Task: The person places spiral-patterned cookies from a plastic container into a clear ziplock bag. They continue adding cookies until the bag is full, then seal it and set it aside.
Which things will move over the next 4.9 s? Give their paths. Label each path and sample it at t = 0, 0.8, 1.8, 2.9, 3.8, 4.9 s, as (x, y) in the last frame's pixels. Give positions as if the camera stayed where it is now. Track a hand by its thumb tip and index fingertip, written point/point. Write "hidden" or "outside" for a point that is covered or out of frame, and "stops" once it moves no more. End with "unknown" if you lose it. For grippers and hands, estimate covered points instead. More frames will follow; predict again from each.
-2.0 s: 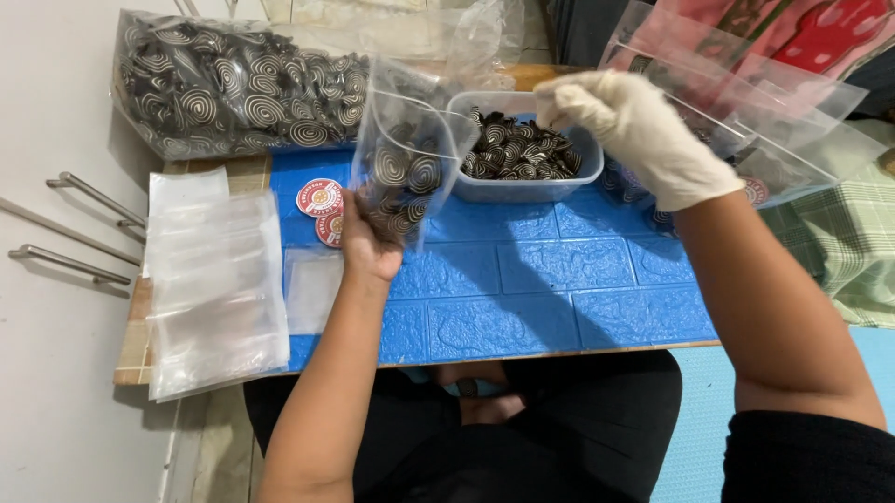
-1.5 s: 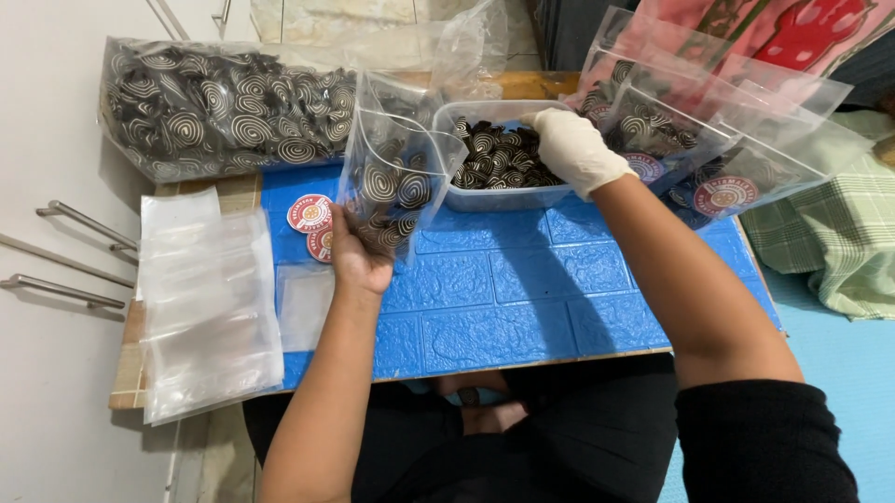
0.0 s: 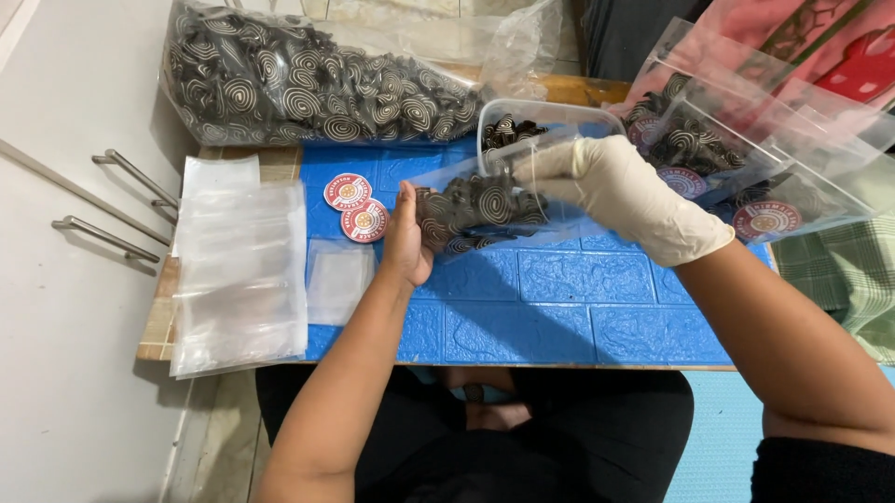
clear ziplock bag of spiral cookies: (496, 200) (501, 202) (493, 185) (531, 150) (549, 174) (540, 184)
left hand: (402, 178)/(427, 191) (409, 182)/(437, 192) (422, 183)/(457, 182) (449, 214)/(448, 171) (470, 218)/(468, 183) (456, 196)/(480, 198)
right hand: (526, 186)/(517, 174) (549, 204)/(518, 186) (552, 224)/(541, 188) (600, 134)/(600, 76) (614, 175)/(611, 92) (585, 196)/(574, 142)

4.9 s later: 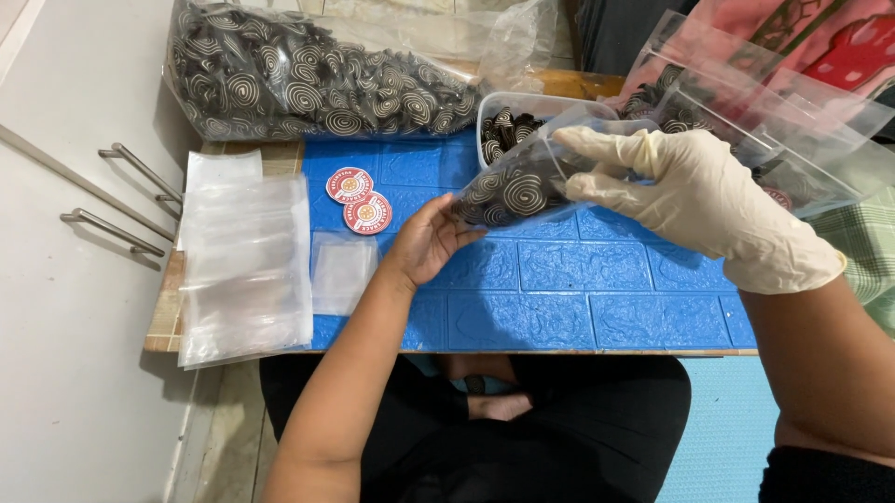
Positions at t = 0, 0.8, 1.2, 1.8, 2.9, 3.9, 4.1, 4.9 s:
clear ziplock bag of spiral cookies: (531, 182) (523, 186) (523, 167) (502, 180) (455, 140) (447, 127) (453, 129) (473, 147)
dark spiral cookie: hidden hidden hidden hidden hidden hidden (559, 132) (579, 115)
left hand: (449, 195)/(473, 197) (453, 203)/(462, 174) (486, 238)/(445, 165) (494, 231)/(448, 169) (463, 206)/(409, 151) (453, 199)/(401, 135) (452, 199)/(407, 132) (432, 202)/(412, 139)
right hand: (575, 193)/(563, 140) (597, 232)/(563, 177) (588, 186)/(565, 155) (530, 201)/(515, 173) (688, 50)/(600, 25) (554, 139)/(548, 133) (560, 135)/(555, 131) (582, 125)/(580, 110)

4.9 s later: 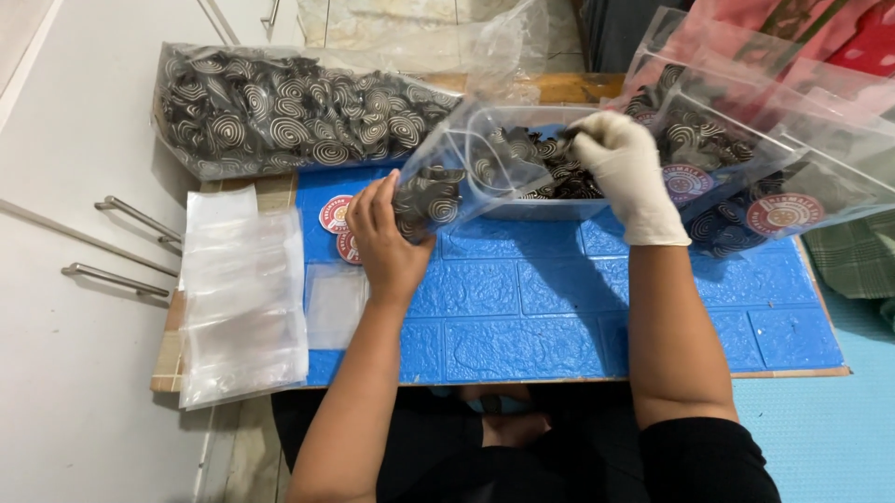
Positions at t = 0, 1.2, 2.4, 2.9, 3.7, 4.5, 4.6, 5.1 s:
clear ziplock bag of spiral cookies: (459, 175) (475, 207) (478, 208) (473, 198) (377, 168) (436, 174) (437, 174) (457, 181)
dark spiral cookie: (568, 134) (481, 210) hidden hidden hidden hidden hidden hidden
left hand: (424, 231)/(394, 174) (418, 242)/(411, 180) (420, 240)/(411, 179) (424, 242)/(404, 178) (437, 226)/(358, 179) (425, 232)/(368, 174) (427, 234)/(370, 174) (436, 240)/(382, 179)
right hand: (571, 144)/(569, 129) (509, 223)/(485, 216) (512, 233)/(477, 217) (529, 204)/(506, 182) (499, 160)/(484, 141) (532, 139)/(534, 144) (534, 143)/(534, 146) (531, 156)/(529, 137)

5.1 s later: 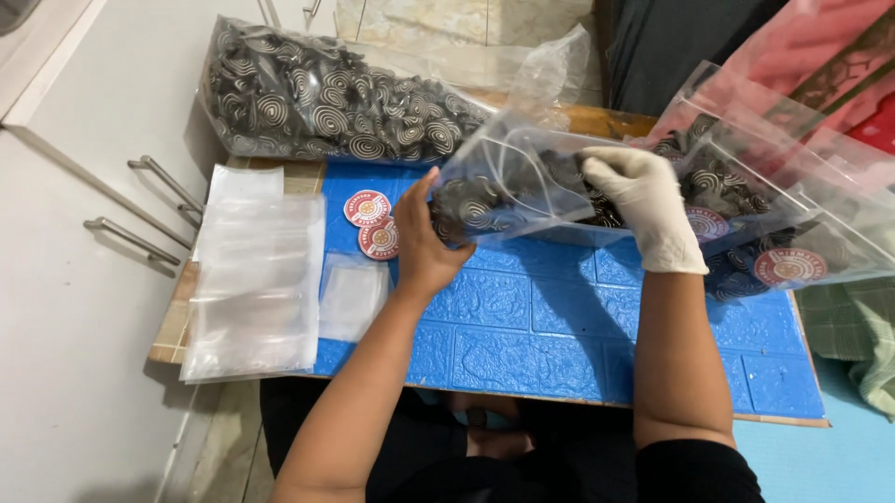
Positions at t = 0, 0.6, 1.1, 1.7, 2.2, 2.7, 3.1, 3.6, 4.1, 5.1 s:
clear ziplock bag of spiral cookies: (503, 186) (524, 200) (519, 207) (524, 212) (526, 212) (491, 173) (488, 173) (494, 174) (509, 184) (516, 206)
dark spiral cookie: (576, 165) (561, 189) (512, 197) hidden hidden hidden hidden hidden hidden hidden
dark spiral cookie: hidden hidden hidden hidden hidden hidden hidden (573, 162) (627, 150) (498, 197)
left hand: (472, 241)/(434, 173) (481, 244)/(451, 180) (485, 255)/(465, 188) (490, 258)/(468, 190) (492, 256)/(472, 186) (478, 236)/(439, 167) (477, 237)/(432, 165) (475, 237)/(434, 165) (477, 235)/(443, 172) (471, 243)/(454, 182)
right hand: (579, 172)/(578, 154) (591, 200)/(571, 190) (537, 197)/(539, 205) (560, 217)/(520, 190) (547, 210)/(528, 209) (578, 139)/(571, 123) (580, 168)/(574, 163) (572, 181)/(564, 164) (624, 152)/(627, 126) (535, 231)/(494, 209)

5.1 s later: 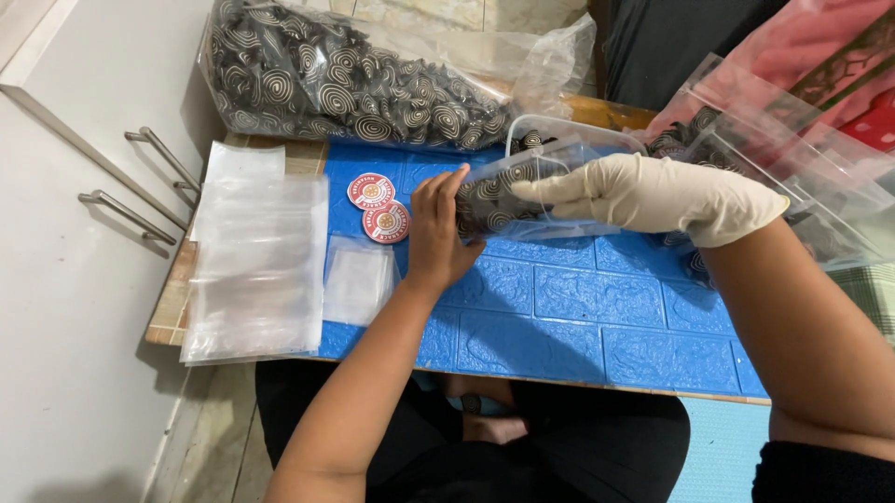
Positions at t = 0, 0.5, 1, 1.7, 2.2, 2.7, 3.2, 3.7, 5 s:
clear ziplock bag of spiral cookies: (524, 196) (529, 199) (529, 197) (510, 164) (493, 157) (499, 161) (505, 165) (515, 170) (524, 196)
dark spiral cookie: hidden hidden hidden hidden hidden hidden (603, 164) (636, 134) (505, 189)
left hand: (476, 233)/(464, 169) (486, 233)/(470, 174) (478, 234)/(470, 170) (477, 228)/(449, 156) (479, 223)/(441, 151) (476, 222)/(443, 150) (470, 224)/(444, 154) (473, 222)/(447, 158) (471, 235)/(460, 166)
right hand: (551, 220)/(510, 197) (555, 217)/(515, 197) (547, 220)/(510, 192) (593, 134)/(580, 101) (539, 197)/(551, 161) (575, 178)/(574, 156) (595, 183)/(594, 159) (628, 148)/(636, 127) (533, 201)/(509, 189)

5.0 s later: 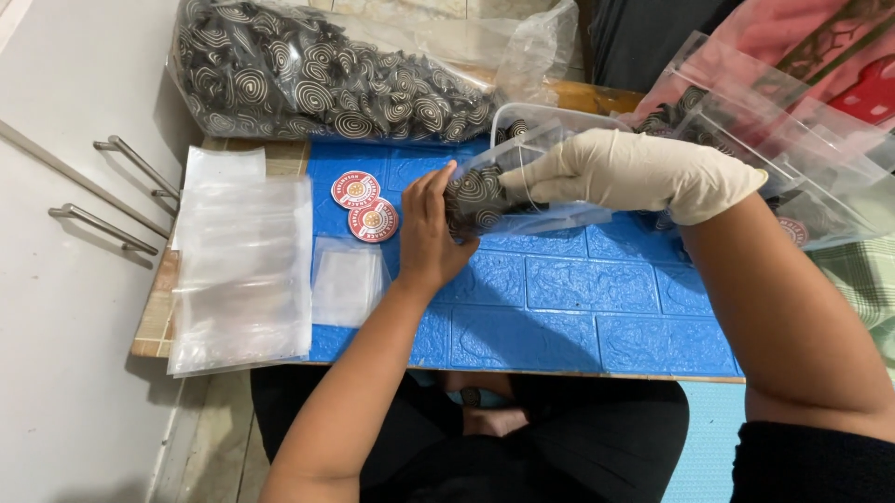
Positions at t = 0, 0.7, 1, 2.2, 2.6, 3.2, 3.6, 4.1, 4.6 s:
clear ziplock bag of spiral cookies: (517, 189) (503, 170) (490, 151) (499, 166) (513, 169) (539, 198) (538, 206) (540, 208) (548, 179)
dark spiral cookie: hidden hidden hidden (621, 151) (654, 108) (557, 174) (558, 199) hidden hidden
left hand: (467, 231)/(450, 162) (471, 216)/(440, 155) (466, 208)/(426, 149) (466, 218)/(441, 150) (480, 214)/(447, 153) (485, 250)/(492, 177) (485, 252)/(492, 178) (499, 248)/(493, 178) (471, 212)/(510, 131)
right hand: (527, 195)/(502, 183) (553, 175)/(529, 161) (600, 128)/(584, 110) (613, 155)/(611, 136) (654, 110)/(657, 97) (568, 179)/(568, 167) (586, 203)/(569, 188) (587, 220)/(560, 202) (592, 195)/(569, 169)

